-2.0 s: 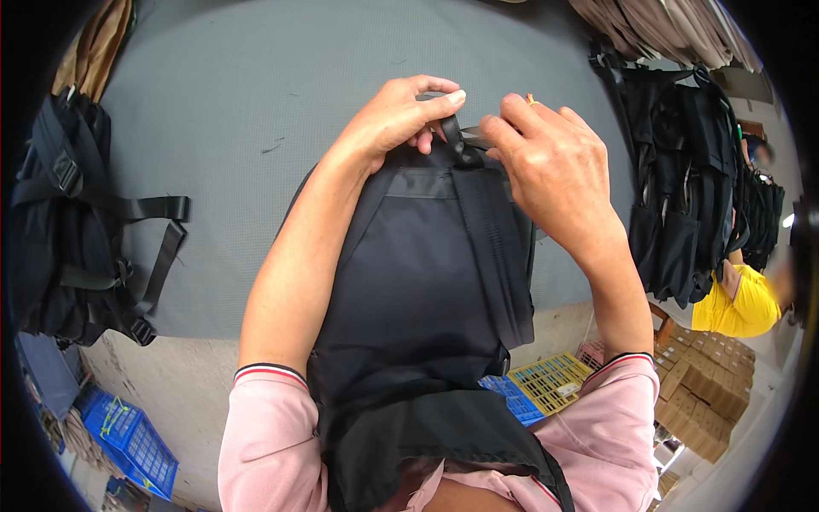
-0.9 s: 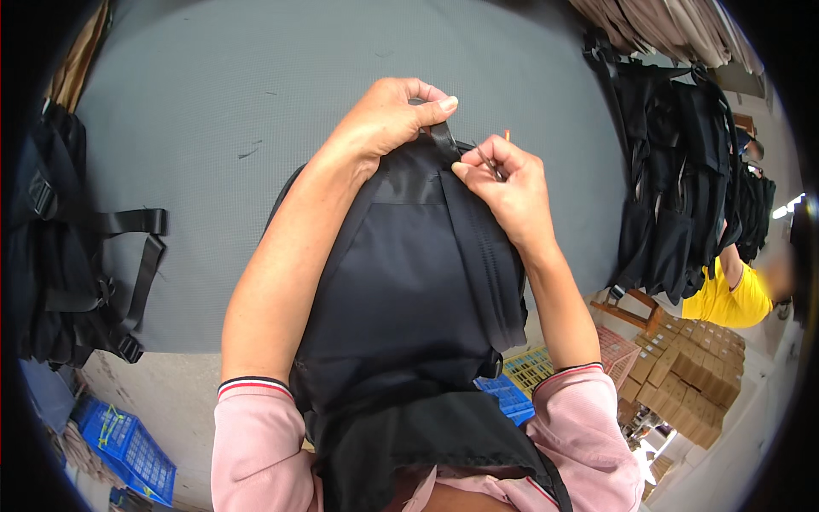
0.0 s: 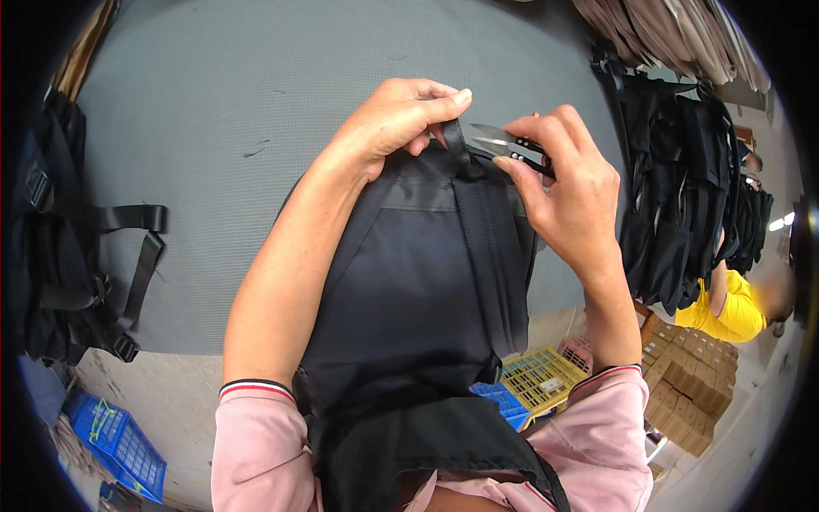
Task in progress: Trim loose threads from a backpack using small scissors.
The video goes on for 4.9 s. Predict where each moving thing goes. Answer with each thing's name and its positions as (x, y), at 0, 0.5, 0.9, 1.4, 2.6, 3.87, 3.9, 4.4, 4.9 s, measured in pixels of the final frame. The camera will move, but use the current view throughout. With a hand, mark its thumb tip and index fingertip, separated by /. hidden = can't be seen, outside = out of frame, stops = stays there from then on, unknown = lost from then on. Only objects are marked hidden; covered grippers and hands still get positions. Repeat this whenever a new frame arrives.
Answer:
black backpack: (409, 279) (409, 279) (409, 278) (409, 277) (412, 278) (424, 289) (416, 289) (423, 316) (411, 326)
small thread snips with orange cord: (512, 147) (488, 138) (493, 134) (501, 147) (505, 148) (515, 223) (506, 222) (534, 273) (534, 294)
left hand: (474, 94)/(462, 104) (473, 89)/(454, 110) (475, 93)/(454, 106) (474, 90)/(455, 104) (473, 94)/(452, 103) (430, 111)/(425, 109) (427, 135)/(423, 132) (350, 208)/(331, 174) (316, 272)/(289, 271)
right hand: (507, 162)/(515, 141) (467, 146)/(472, 146) (470, 138)/(468, 148) (490, 148)/(498, 132) (499, 158)/(505, 137) (486, 234)/(514, 201) (480, 238)/(510, 199) (494, 271)/(517, 235) (509, 300)/(532, 253)

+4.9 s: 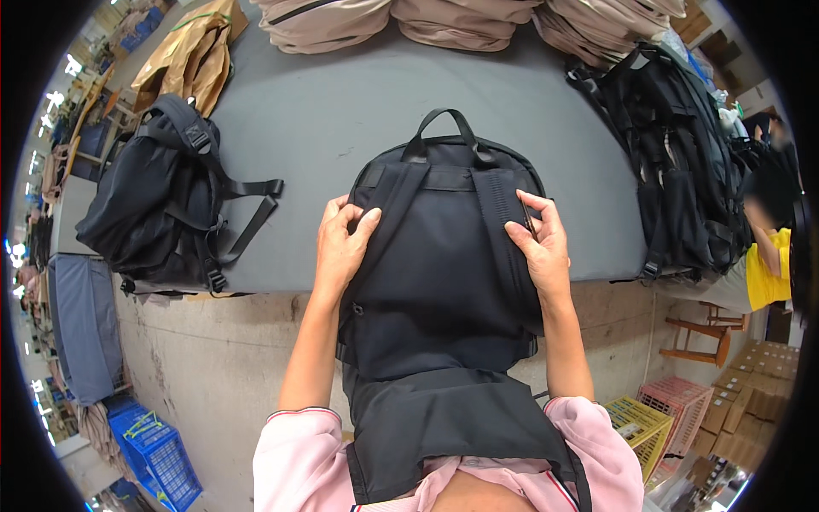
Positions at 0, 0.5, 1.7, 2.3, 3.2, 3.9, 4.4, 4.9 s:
small thread snips with orange cord: (529, 219) (519, 224) (535, 198) (558, 139) (516, 132) (504, 164) (482, 181) (509, 179)
left hand: (378, 214)/(361, 222) (378, 232)/(357, 222) (456, 196)/(472, 146) (488, 153)/(469, 162) (461, 202)/(448, 167) (460, 210)/(452, 175) (470, 208)/(462, 178) (467, 210)/(464, 174)
right hand: (507, 221)/(518, 191) (500, 232)/(507, 201) (514, 202)/(513, 198) (534, 135)/(529, 146) (498, 128)/(498, 136) (490, 169)/(494, 151) (482, 184)/(483, 173) (511, 187)/(512, 168)

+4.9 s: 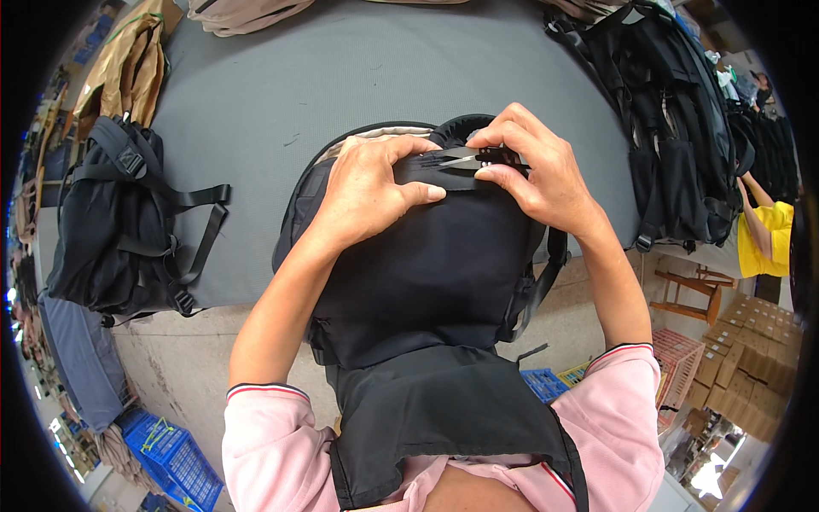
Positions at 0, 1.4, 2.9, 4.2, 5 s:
small thread snips with orange cord: (481, 157) (579, 132) (555, 129) (488, 280) (529, 177)
left hand: (431, 196)/(426, 151) (430, 204)/(452, 165) (337, 223)/(338, 210) (306, 248)/(311, 242) (445, 169)/(443, 151)
right hand: (483, 167)/(483, 144) (541, 139)/(552, 98) (532, 133)/(530, 150) (471, 282)/(494, 282) (510, 173)/(509, 172)

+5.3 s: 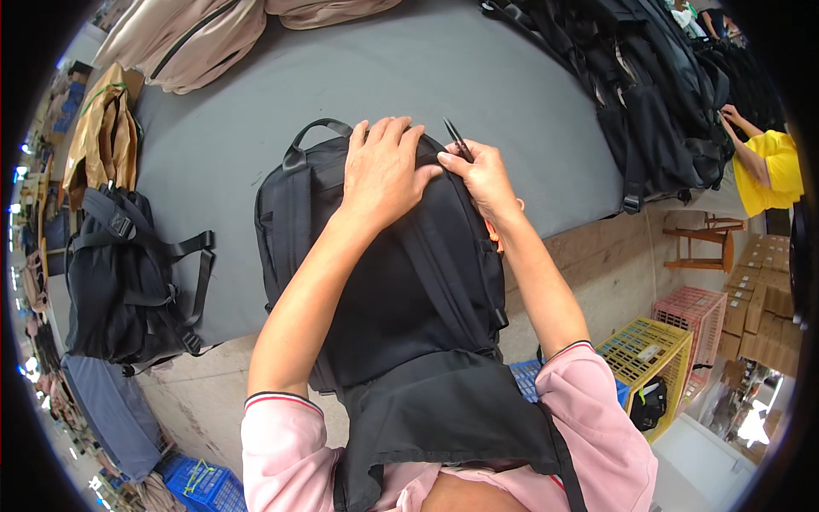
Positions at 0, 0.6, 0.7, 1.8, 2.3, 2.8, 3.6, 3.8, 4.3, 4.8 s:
small thread snips with orange cord: (461, 145) (485, 165) (480, 183) (461, 184) (479, 194) (466, 183) (457, 210) (454, 210) (455, 203) (467, 207)
left hand: (426, 161)/(419, 128) (438, 182)/(426, 161) (436, 180)/(424, 163) (432, 180)/(422, 162) (436, 182)/(422, 166) (434, 178)/(422, 156) (414, 179)/(416, 164) (412, 178)/(415, 164) (422, 181)/(414, 166) (424, 180)/(417, 163)
right hand: (438, 154)/(441, 157) (465, 169)/(473, 157) (471, 189)/(480, 162) (449, 192)/(462, 170) (465, 198)/(478, 178) (454, 187)/(459, 172) (446, 216)/(459, 192) (443, 216)/(456, 192) (448, 211)/(461, 190) (459, 208)/(468, 193)

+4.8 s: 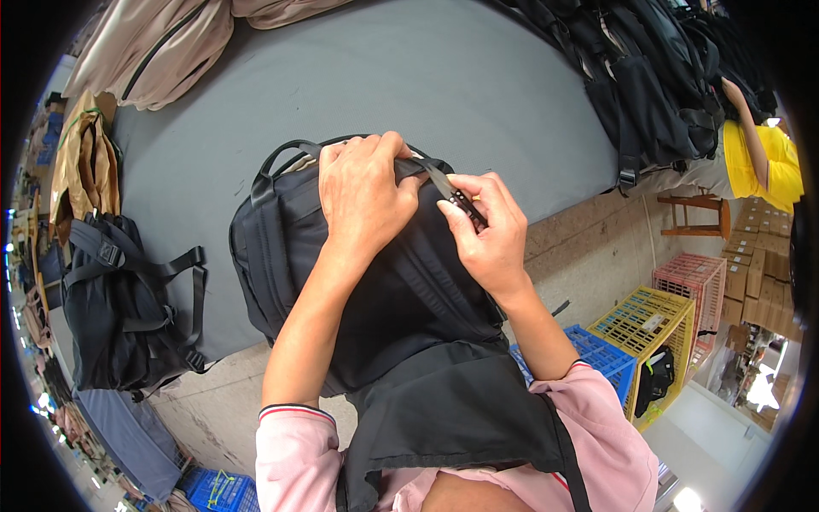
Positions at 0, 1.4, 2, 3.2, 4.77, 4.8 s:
black backpack: (365, 264) (373, 267) (357, 281) (341, 291) (347, 283) (347, 283)
small thread snips with orange cord: (457, 198) (455, 151) (349, 264) (364, 289) (384, 313) (384, 313)
left hand: (409, 173)/(399, 157) (278, 187)/(285, 188) (278, 203)/(287, 201) (320, 313)/(324, 335) (363, 332)/(337, 323) (362, 332)/(337, 323)
right hand: (448, 200)/(457, 183) (429, 154)/(443, 151) (333, 282)/(341, 269) (359, 300)/(355, 299) (384, 317)/(370, 299) (384, 317)/(370, 299)

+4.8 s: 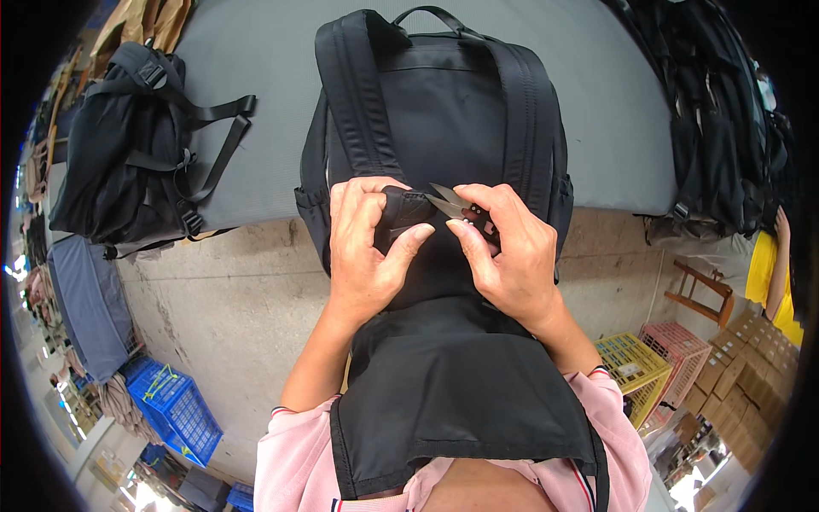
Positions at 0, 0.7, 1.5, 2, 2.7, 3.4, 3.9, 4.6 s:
small thread snips with orange cord: (468, 214) (457, 214) (513, 195) (470, 220) (473, 223) (471, 218) (482, 197) (486, 243)
left hand: (428, 229)/(405, 207) (425, 228)/(405, 206) (433, 213)/(419, 192) (437, 224)/(422, 202) (433, 224)/(417, 204) (448, 230)/(432, 203) (432, 227)/(434, 213) (433, 221)/(425, 199)
right hand: (462, 220)/(464, 191) (439, 226)/(449, 198) (497, 206)/(514, 177) (465, 227)/(471, 201) (467, 229)/(477, 210) (465, 221)/(472, 202) (442, 223)/(456, 188) (456, 250)/(467, 241)

